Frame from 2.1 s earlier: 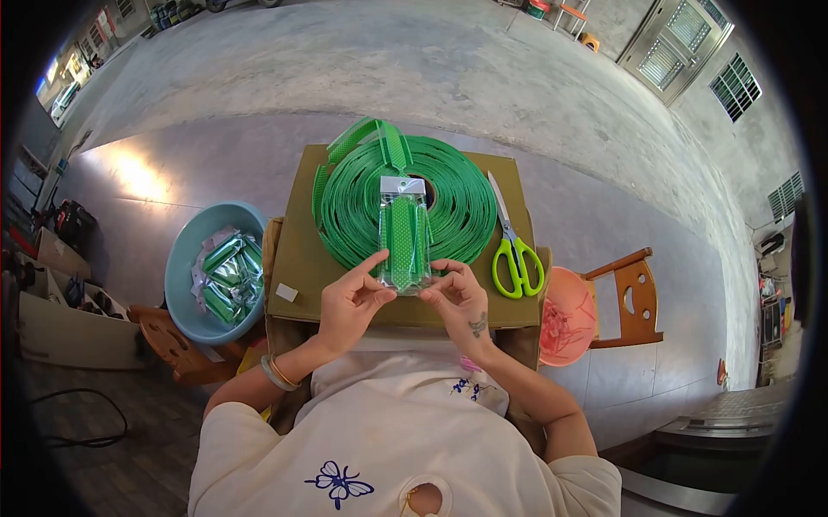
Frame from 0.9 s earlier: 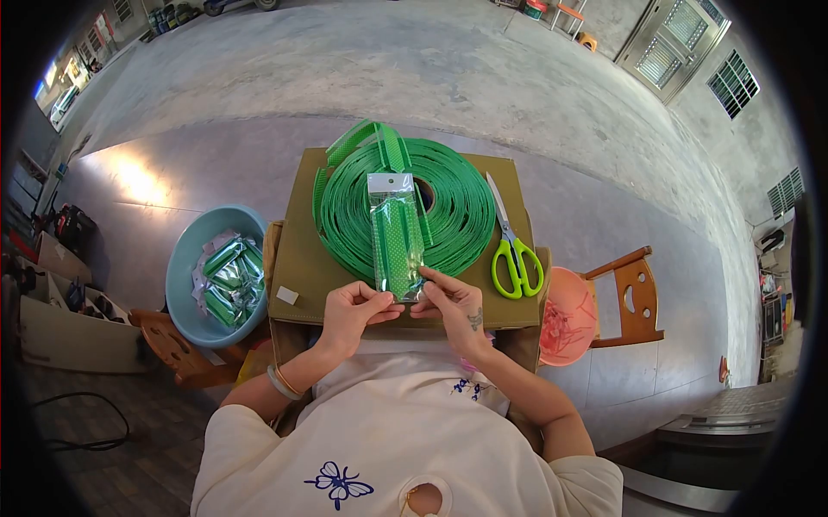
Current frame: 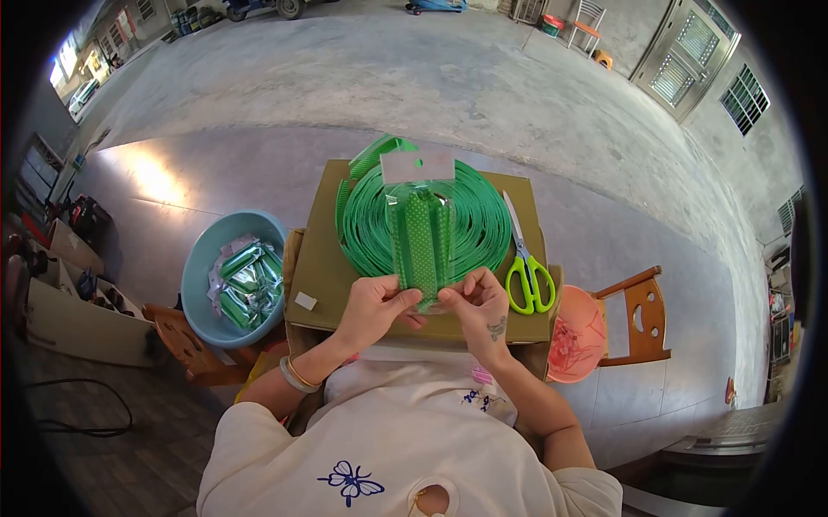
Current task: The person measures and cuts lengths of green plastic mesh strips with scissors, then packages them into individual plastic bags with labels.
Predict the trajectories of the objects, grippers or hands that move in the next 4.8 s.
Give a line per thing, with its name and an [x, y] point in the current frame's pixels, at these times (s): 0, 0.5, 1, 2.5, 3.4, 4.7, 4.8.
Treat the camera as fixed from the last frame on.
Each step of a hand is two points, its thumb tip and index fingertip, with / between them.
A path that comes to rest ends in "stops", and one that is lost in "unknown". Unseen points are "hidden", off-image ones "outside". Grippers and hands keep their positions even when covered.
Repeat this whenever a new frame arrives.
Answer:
clear packet of green dotted ribbon: [422, 233] [240, 263] [252, 266] stops
green-handled scissors: [524, 262] [524, 262] [524, 262] [524, 262] [524, 262] [504, 297] [499, 297]
length of green dotted ribbon: hidden hidden hidden [313, 286] [279, 274] [384, 214] [379, 216]
left hand: [417, 291]/[422, 295] [249, 269]/[235, 273] [323, 242]/[343, 219] [378, 313]/[371, 305] [381, 319]/[377, 304] [422, 173]/[423, 180] [419, 174]/[420, 182]
right hand: [445, 289]/[465, 292] [542, 256]/[547, 249] [524, 273]/[533, 261] [522, 277]/[540, 267] [522, 277]/[540, 267] [546, 328]/[498, 330] [539, 330]/[494, 333]

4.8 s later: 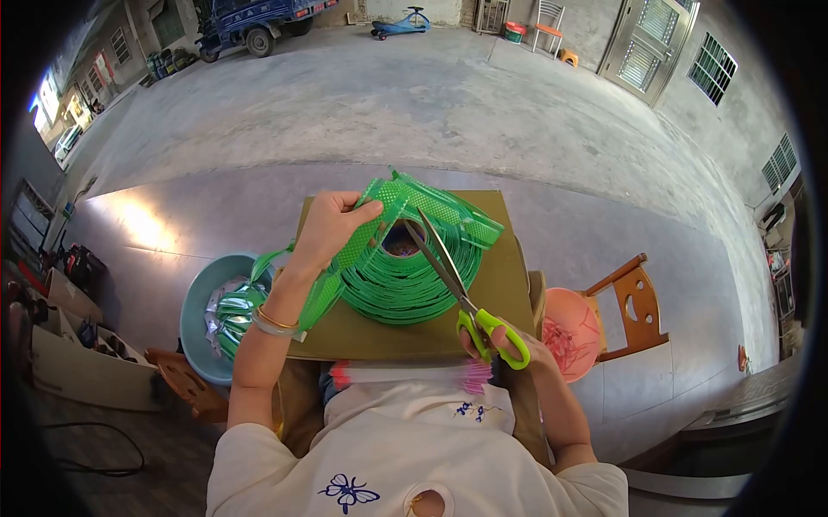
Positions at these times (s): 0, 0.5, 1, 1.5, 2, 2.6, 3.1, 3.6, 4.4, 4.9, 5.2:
green-handled scissors: [471, 310] [458, 301] [456, 303] [495, 264] [512, 273] [522, 283] stops
length of green dotted ribbon: [349, 248] [364, 280] [366, 283] [365, 282] [321, 247] [483, 210] [452, 208] [407, 240] [468, 197] [416, 190] [427, 191]
left hand: [380, 205]/[383, 212] [397, 250]/[395, 257] [398, 252]/[394, 262] [396, 251]/[396, 260] [336, 224]/[345, 224] [432, 243]/[433, 230] [430, 245]/[443, 235] [435, 218]/[436, 202] [347, 252]/[352, 250] [455, 148]/[451, 144] [428, 135]/[444, 135]
right hand: [510, 336]/[474, 345] [493, 325]/[458, 337] [481, 326]/[459, 340] [490, 283]/[487, 297] [514, 293]/[526, 287] [548, 196]/[553, 195] [463, 173]/[452, 183] [409, 244]/[382, 198] [578, 156]/[564, 139] [510, 171]/[407, 133] [409, 169]/[387, 176]

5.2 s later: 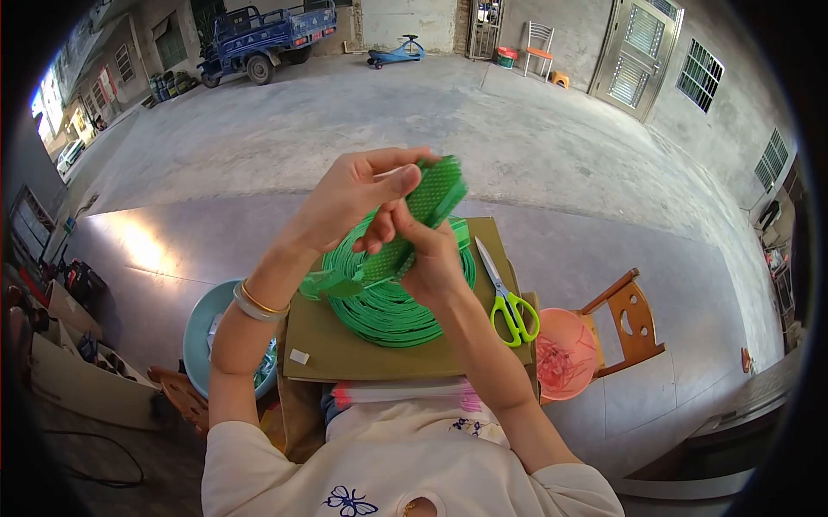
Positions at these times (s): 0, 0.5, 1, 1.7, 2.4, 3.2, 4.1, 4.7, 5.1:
length of green dotted ribbon: [417, 220] [467, 223] [463, 219] [450, 218] [467, 260] [416, 300] [404, 283] [419, 314] [422, 296]
left hand: [415, 172]/[432, 169] [356, 290]/[363, 290] [401, 276]/[403, 270] [452, 188]/[449, 180] [376, 308]/[385, 298] [414, 244]/[418, 240] [380, 227]/[401, 243] [407, 283]/[425, 248] [400, 254]/[418, 216]
right hand: [401, 201]/[382, 208] [568, 170]/[561, 163] [507, 180]/[472, 178] [449, 190]/[431, 192] [500, 217]/[493, 215] [431, 266]/[387, 297] [423, 300]/[415, 277] [423, 283]/[413, 273] [421, 286]/[404, 289]

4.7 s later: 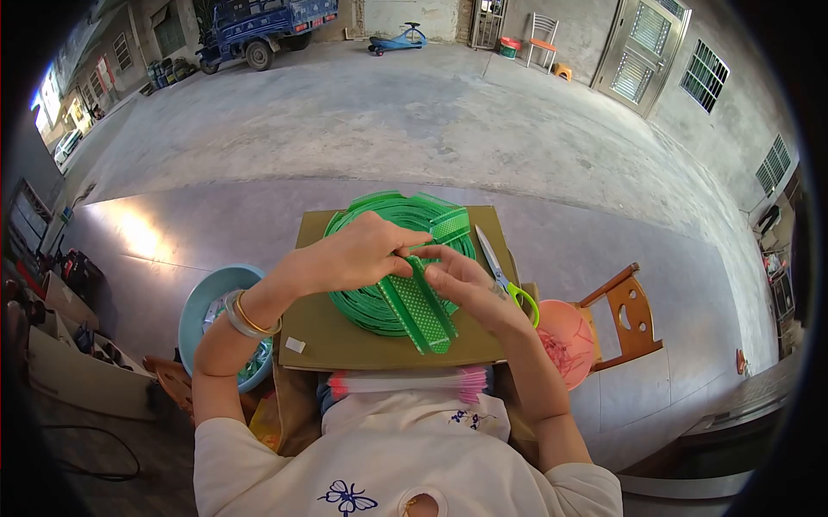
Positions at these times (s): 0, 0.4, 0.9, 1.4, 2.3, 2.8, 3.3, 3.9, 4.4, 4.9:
length of green dotted ribbon: [419, 304] [423, 285] [444, 271] [452, 267] [469, 243] [434, 254] [419, 269] [454, 244] [477, 263] [452, 237]
clear plastic bag with white header: hidden hidden hidden hidden hidden hidden hidden [439, 383] [398, 274] [433, 249]
left hand: [407, 271]/[427, 235] [400, 241]/[420, 203] [406, 308]/[430, 302] [421, 292]/[423, 288] [432, 275]/[430, 274] [403, 249]/[399, 204] [398, 244]/[399, 229] [412, 388]/[412, 384] [388, 261]/[390, 268] [386, 292]/[409, 259]
right hand: [424, 271]/[413, 261] [422, 274]/[404, 277] [454, 247]/[426, 248] [464, 240]/[431, 238] [479, 237]/[461, 228] [435, 268]/[423, 268] [424, 286]/[419, 298] [456, 259]/[443, 275] [476, 275]/[463, 294] [453, 239]/[436, 247]

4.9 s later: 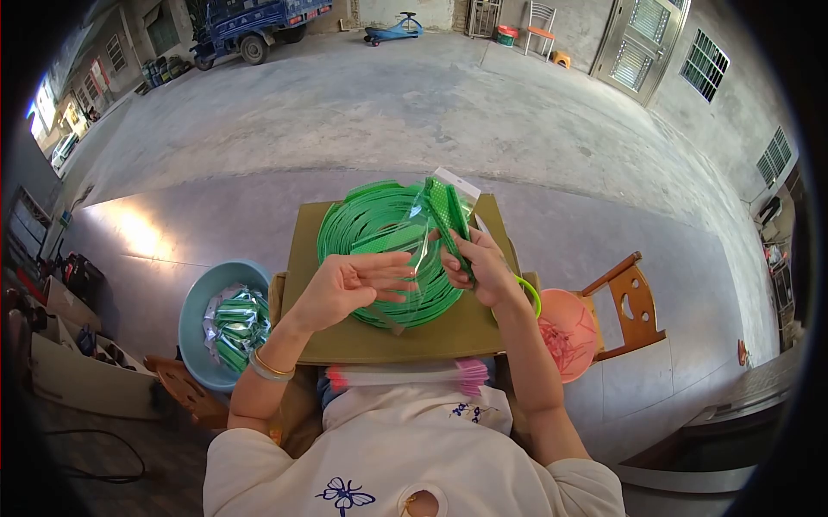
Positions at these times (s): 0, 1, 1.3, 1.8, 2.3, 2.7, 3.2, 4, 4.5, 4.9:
length of green dotted ribbon: [450, 226] [401, 267] [396, 282] [394, 265] [385, 264] [379, 261] [366, 256] [386, 258] stops
clear plastic bag with white header: [431, 239] [355, 229] [365, 227] [366, 230] [361, 246] [365, 249] [361, 251] [386, 258] stops
left hand: [383, 285]/[405, 251] [366, 254]/[366, 214] [384, 281]/[411, 262] [371, 273]/[395, 252] [385, 282]/[401, 265] [399, 297]/[403, 257] [394, 296]/[379, 251] [394, 308]/[384, 268] [372, 310]/[368, 271] [375, 318]/[385, 285]
right hand: [451, 229]/[433, 237] [401, 268]/[390, 283] [403, 284]/[398, 304] [406, 276]/[392, 294] [417, 290]/[412, 274] [405, 295]/[401, 278] [400, 299]/[396, 280] [537, 252]/[540, 254] [528, 351]/[529, 349] [560, 320]/[557, 322]

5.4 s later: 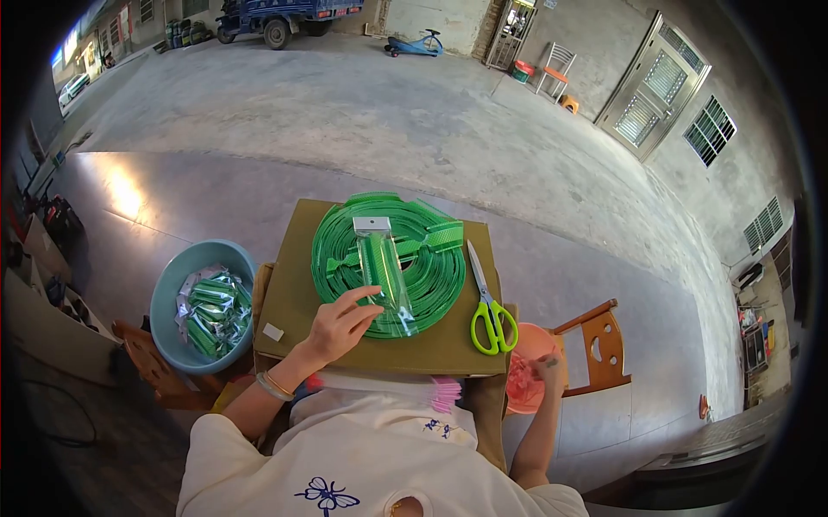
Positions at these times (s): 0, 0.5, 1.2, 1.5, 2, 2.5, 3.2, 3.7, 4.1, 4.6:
length of green dotted ribbon: [382, 275] [376, 280] [379, 282] [381, 281] [380, 281] [394, 289] [402, 291] [408, 289] [404, 289] [391, 298]
clear plastic bag with white header: [382, 273] [376, 278] [380, 278] [382, 278] [380, 278] [395, 283] [402, 284] [409, 282] [404, 282] [391, 290]
left hand: [369, 310]/[376, 306] [368, 314]/[371, 302] [379, 312]/[385, 302] [378, 313]/[385, 304] [375, 316]/[382, 308] [386, 335]/[397, 326] [385, 327]/[375, 330] [401, 335]/[395, 330] [394, 327]/[385, 331] [382, 336]/[376, 343]
right hand: [530, 362]/[537, 364] [549, 337]/[547, 342] [523, 375]/[526, 371] [539, 360]/[546, 363] [529, 332]/[526, 328] [410, 340]/[409, 326] [416, 329]/[419, 336] [425, 332]/[428, 336] [418, 332]/[420, 336] [409, 339]/[414, 344]

